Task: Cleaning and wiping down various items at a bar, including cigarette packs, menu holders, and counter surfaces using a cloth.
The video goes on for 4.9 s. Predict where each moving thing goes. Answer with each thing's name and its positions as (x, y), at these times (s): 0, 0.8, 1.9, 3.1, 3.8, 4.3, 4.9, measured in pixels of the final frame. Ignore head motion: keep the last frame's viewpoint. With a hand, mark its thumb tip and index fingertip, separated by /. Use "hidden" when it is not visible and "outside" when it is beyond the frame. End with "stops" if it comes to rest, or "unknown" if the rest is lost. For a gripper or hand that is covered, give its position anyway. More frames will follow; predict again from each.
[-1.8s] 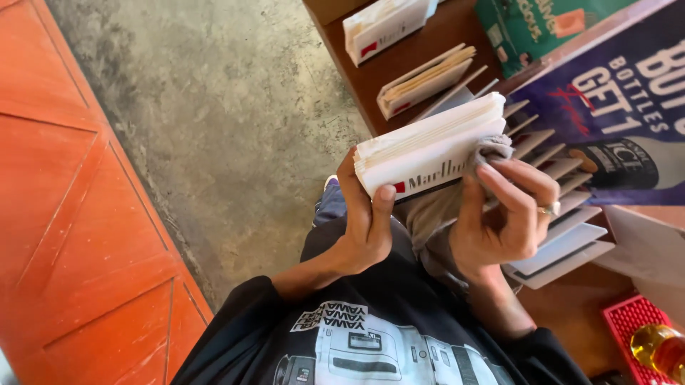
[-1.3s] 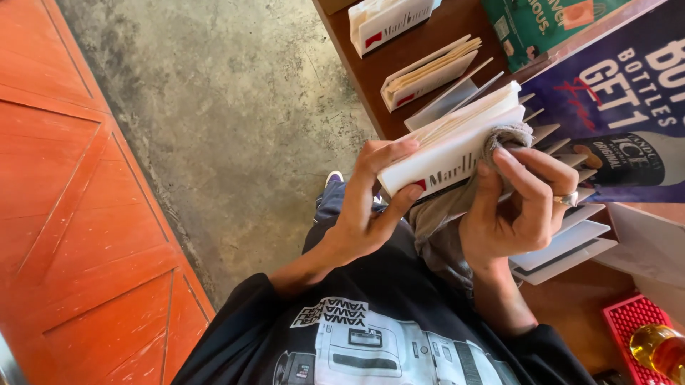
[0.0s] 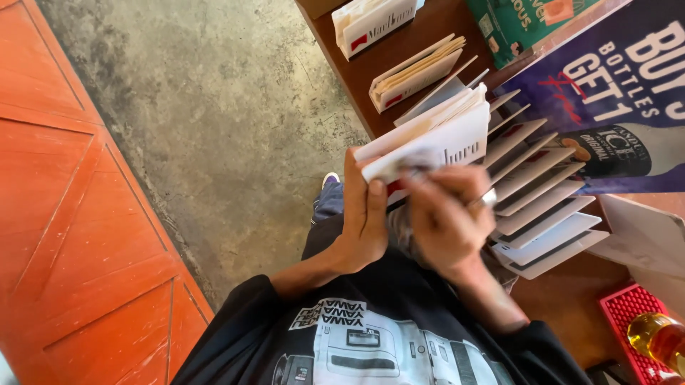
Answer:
white Marlboro napkin holder: (428, 144) (389, 117) (384, 132) (387, 149) (419, 167) (396, 184) (432, 151)
grey-brown cleaning cloth: (412, 198) (383, 191) (414, 192) (414, 212) (418, 261) (427, 239) (410, 227)
left hand: (375, 183)/(375, 152) (327, 157)/(336, 131) (324, 164)/(329, 131) (359, 153)/(367, 138) (394, 174)/(396, 146) (380, 213)/(359, 189) (412, 189)/(335, 113)
right hand: (415, 180)/(416, 178) (389, 199)/(380, 192) (434, 169)/(442, 168) (433, 197)/(443, 189) (465, 184)/(471, 175) (445, 203)/(462, 129) (423, 204)/(461, 185)

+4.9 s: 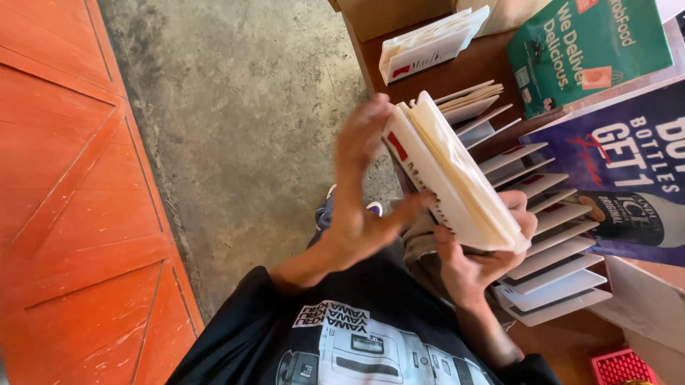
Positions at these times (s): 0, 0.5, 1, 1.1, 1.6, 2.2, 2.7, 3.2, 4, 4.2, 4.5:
white Marlboro napkin holder: (455, 176) (411, 174) (422, 179) (426, 179) (413, 160) (435, 185) (442, 185) (443, 183) (422, 159) (419, 132) (406, 118)
grey-brown cleaning cloth: (423, 246) (470, 290) (463, 232) (455, 233) (411, 199) (435, 232) (436, 244) (449, 241) (447, 228) (414, 202) (389, 204)
left hand: (434, 209)/(375, 126) (455, 247)/(387, 135) (407, 238)/(416, 170) (418, 233)/(420, 157) (343, 183)/(399, 138) (402, 188)/(424, 157) (407, 183)/(431, 157) (399, 180)/(429, 159) (361, 170)/(398, 146) (352, 154)/(391, 149) (339, 142)/(368, 120)
right hand: (438, 226)/(478, 213) (453, 243)/(456, 226) (474, 216)/(500, 221) (464, 214)/(492, 219) (403, 212)/(406, 202) (461, 195)/(464, 187) (473, 187)/(475, 181) (483, 171)/(491, 165) (479, 174)/(485, 163) (417, 212)/(415, 203) (392, 217)/(387, 209)

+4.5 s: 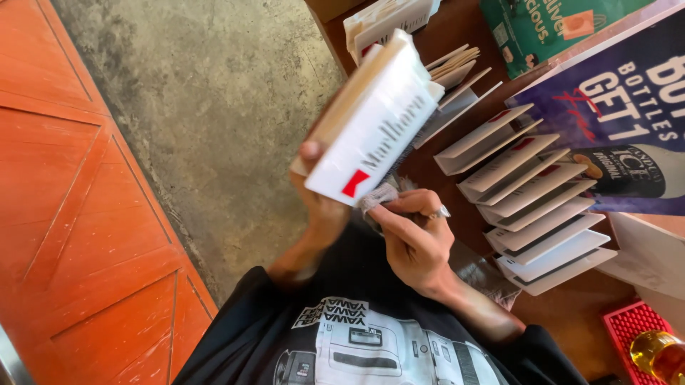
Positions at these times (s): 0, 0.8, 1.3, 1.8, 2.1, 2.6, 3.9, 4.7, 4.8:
white Marlboro napkin holder: (372, 120) (378, 66) (419, 63) stops
white Marlboro napkin holder: (385, 21) (385, 21) (385, 21) (385, 21) (389, 24) (329, 78) (459, 175) (470, 149) (470, 156)
grey-brown cleaning cloth: (379, 201) (377, 195) (406, 200) (402, 211) (398, 209) (401, 212) (457, 239) (426, 235) (457, 227)
left hand: (313, 148)/(343, 117) (345, 80)/(349, 61) (379, 84)/(377, 59) (357, 77)/(359, 79) (362, 45)/(324, 7) (302, 107)/(284, 86) (400, 180)/(405, 147) (402, 167)/(404, 132) (403, 168)/(405, 134)
right hand: (384, 214)/(376, 208) (380, 199)/(375, 190) (415, 186)/(414, 175) (414, 173)/(415, 163) (407, 167)/(406, 159) (416, 174)/(416, 166) (523, 149)/(525, 147) (463, 174)/(463, 168) (508, 150)/(511, 144)

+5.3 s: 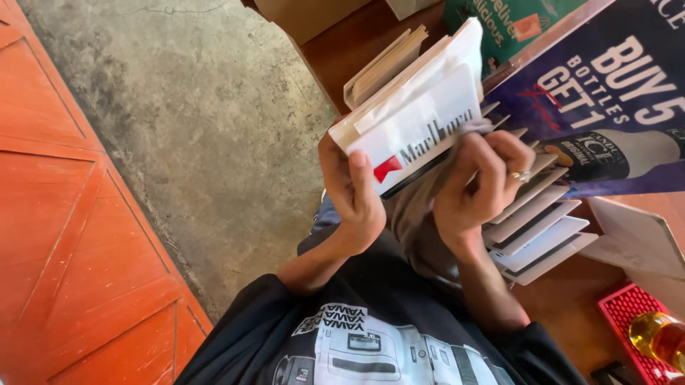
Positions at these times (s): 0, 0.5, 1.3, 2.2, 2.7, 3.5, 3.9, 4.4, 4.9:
white Marlboro napkin holder: (415, 115) (441, 120) (427, 154) (361, 120) (390, 123) (390, 158) (387, 157) (331, 143) (291, 64)
grey-brown cleaning cloth: (420, 209) (441, 213) (422, 239) (379, 174) (388, 179) (428, 126) (417, 147) (495, 163) (404, 212)
left hand: (357, 157)/(357, 124) (378, 180)/(361, 139) (360, 156)/(347, 111) (267, 156)/(325, 86) (332, 143)/(351, 134) (357, 176)/(379, 146) (350, 170)/(374, 146) (286, 192)/(308, 167) (252, 85)/(267, 89)
right hand: (469, 144)/(471, 139) (497, 170)/(502, 173) (512, 212)/(477, 143) (381, 218)/(370, 181) (373, 228)/(360, 194) (407, 222)/(411, 143) (410, 237)/(407, 162) (506, 231)/(557, 169) (420, 239)/(430, 212)

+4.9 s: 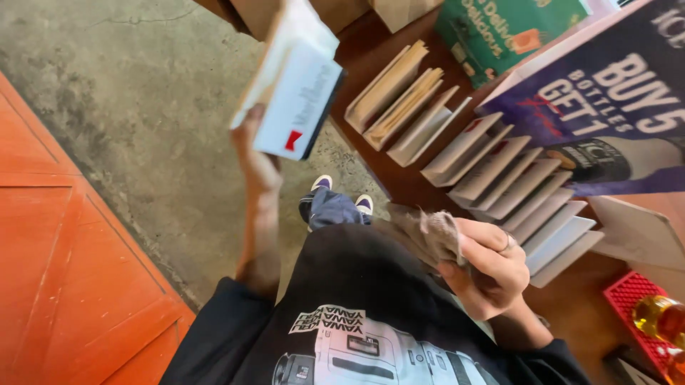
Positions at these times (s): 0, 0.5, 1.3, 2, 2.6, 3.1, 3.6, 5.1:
white Marlboro napkin holder: (291, 86) (356, 48) (372, 38) (372, 38) (372, 38) hidden hidden hidden
grey-brown cleaning cloth: (428, 235) (361, 197) (454, 232) (404, 306) outside outside outside outside
reserved sign with black base: hidden hidden hidden hidden (646, 383) (646, 383) (646, 383) outside
left hand: (253, 110)/(268, 112) (335, 69)/(347, 43) (283, 85)/(299, 59) (370, 298)/(395, 300) outside outside outside outside
right hand: (445, 259)/(458, 236) (361, 208)/(361, 166) (352, 205)/(356, 177) (319, 352)/(320, 343) outside outside outside outside

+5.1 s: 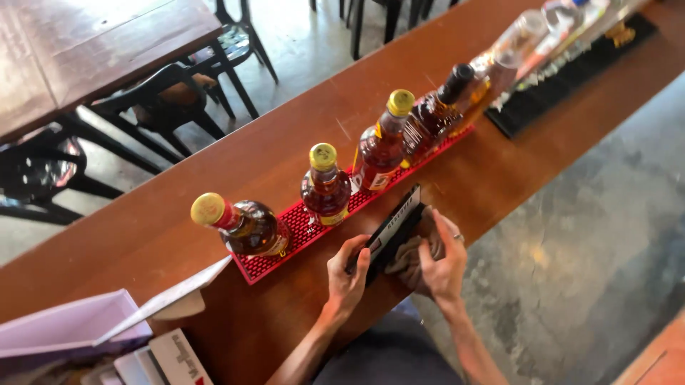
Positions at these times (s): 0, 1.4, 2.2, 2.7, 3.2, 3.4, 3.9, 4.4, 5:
grey-brown cleaning cloth: (412, 260) (379, 277) (417, 248) (384, 278) (398, 260) (374, 296) (417, 244) (377, 297) (426, 242)
reserved sign with black base: (392, 230) (402, 238) (389, 244) (400, 239) (405, 225) (406, 225) (403, 224) stops
left hand: (367, 249)/(366, 239) (343, 248)/(366, 244) (343, 253)/(363, 247) (350, 253)/(370, 247) (368, 253)/(381, 240) (369, 255)/(381, 239) (370, 254)/(381, 241) (371, 254)/(382, 241) (374, 252)/(376, 237)
right hand: (426, 238)/(435, 210) (375, 249)/(380, 248) (433, 217)/(437, 215) (397, 256)/(404, 254) (414, 238)/(416, 226) (375, 279)/(376, 270) (430, 209)/(434, 207) (376, 272)/(383, 269) (439, 209)/(441, 205)

